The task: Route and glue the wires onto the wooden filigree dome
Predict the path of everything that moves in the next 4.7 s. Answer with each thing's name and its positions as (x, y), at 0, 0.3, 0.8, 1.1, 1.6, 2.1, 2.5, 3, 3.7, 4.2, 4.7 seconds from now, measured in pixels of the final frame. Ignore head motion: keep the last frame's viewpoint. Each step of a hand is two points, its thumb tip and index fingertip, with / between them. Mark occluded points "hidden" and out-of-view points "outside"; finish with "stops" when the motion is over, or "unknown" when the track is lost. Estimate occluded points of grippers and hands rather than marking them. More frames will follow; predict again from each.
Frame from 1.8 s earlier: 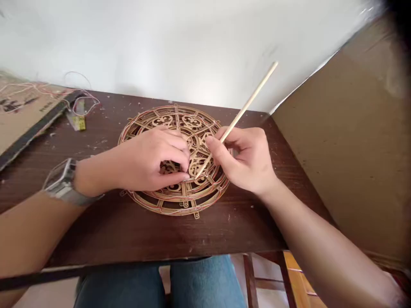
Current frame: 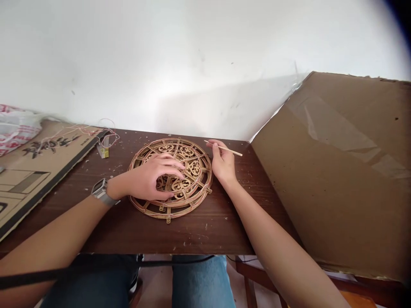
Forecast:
round wooden filigree disc with wires: (173, 169) (173, 169) (177, 167) (183, 154) (175, 166) (170, 165) (172, 165) (173, 167) stops
thin wooden stick: (223, 148) (218, 151) (227, 156) (239, 160) (226, 160) (227, 165) (224, 163) (231, 164) (223, 169) stops
left hand: (176, 194)/(184, 182) (167, 156)/(164, 151) (153, 151)/(147, 150) (148, 133)/(151, 138) (148, 138)/(149, 141) (183, 185)/(182, 183) (183, 189)/(182, 190) (181, 188)/(178, 193) (177, 191)/(178, 196) (176, 187)/(175, 197) (176, 193)/(174, 196)
right hand: (213, 141)/(207, 142) (208, 146)/(204, 149) (209, 149)/(212, 145) (220, 149)/(227, 145) (207, 155)/(218, 154) (213, 158)/(220, 158) (213, 163)/(216, 157) (231, 169)/(224, 165) (186, 189)/(183, 195) stops

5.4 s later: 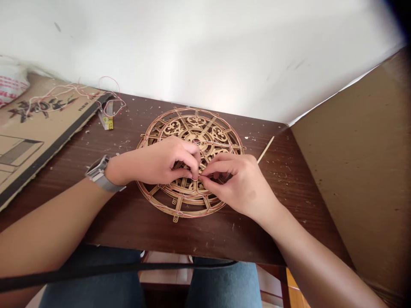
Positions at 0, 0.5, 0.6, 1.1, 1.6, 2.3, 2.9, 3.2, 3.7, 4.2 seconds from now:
right hand: (204, 175)/(199, 181) (200, 177)/(200, 188) (199, 180)/(200, 189) (199, 180)/(202, 189) (202, 183)/(197, 192) (201, 180)/(191, 186) (206, 182)/(198, 190) (203, 182)/(195, 187) (203, 186)/(198, 194) (208, 176)/(202, 185)

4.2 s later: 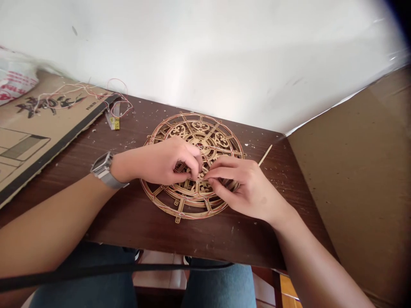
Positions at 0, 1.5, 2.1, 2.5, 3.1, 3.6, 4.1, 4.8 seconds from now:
round wooden filigree disc with wires: (197, 151) (195, 149) (196, 141) (194, 147) (197, 146) (194, 148) stops
left hand: (193, 174)/(195, 186) (165, 123)/(157, 127) (167, 108)/(170, 104) (173, 100)/(172, 99) (207, 184)/(209, 180) (203, 181)/(206, 187) (204, 180)/(199, 185) (203, 182)/(199, 188)
right hand: (211, 179)/(205, 188) (237, 143)/(236, 142) (243, 132)/(239, 136) (247, 125)/(236, 137) (241, 132)/(235, 148) (239, 146)/(247, 161) (212, 180)/(210, 188) (208, 178)/(210, 183)

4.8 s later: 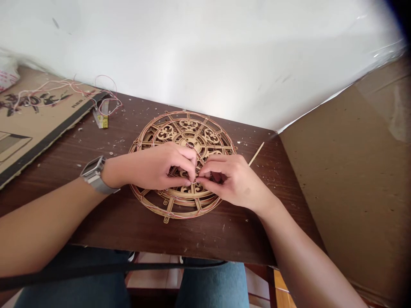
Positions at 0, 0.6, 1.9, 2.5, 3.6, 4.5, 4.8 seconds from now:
left hand: (193, 181)/(190, 187) (195, 178)/(192, 184) (192, 180)/(189, 179) (190, 179)/(190, 180) (186, 182)/(183, 192) (187, 181)/(183, 188) (184, 169)/(185, 179)
right hand: (199, 178)/(201, 182) (193, 176)/(201, 179) (193, 177)/(199, 180) (193, 176)/(208, 183) (200, 188)/(193, 187) (213, 176)/(194, 186) (212, 162)/(203, 163)

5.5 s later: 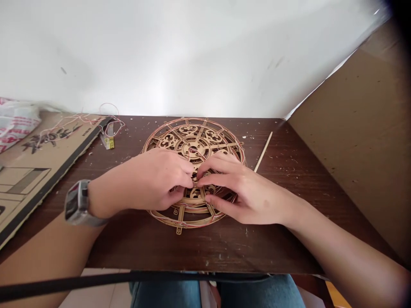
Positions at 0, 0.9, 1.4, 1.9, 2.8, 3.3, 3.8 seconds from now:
left hand: (183, 183)/(183, 197) (191, 180)/(190, 190) (195, 181)/(192, 189) (192, 183)/(188, 190) (192, 185)/(187, 193) (194, 184)/(193, 193) (193, 184)/(187, 192)
right hand: (206, 195)/(197, 194) (208, 192)/(201, 196) (208, 191)/(201, 197) stops

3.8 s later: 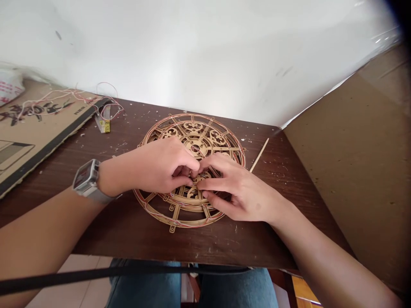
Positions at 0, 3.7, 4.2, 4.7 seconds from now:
round wooden filigree disc with wires: (193, 153) (195, 149) (200, 153) (200, 159)
left hand: (189, 179)/(184, 185) (186, 133)/(185, 122) (189, 142)/(186, 131) (177, 123)/(175, 122)

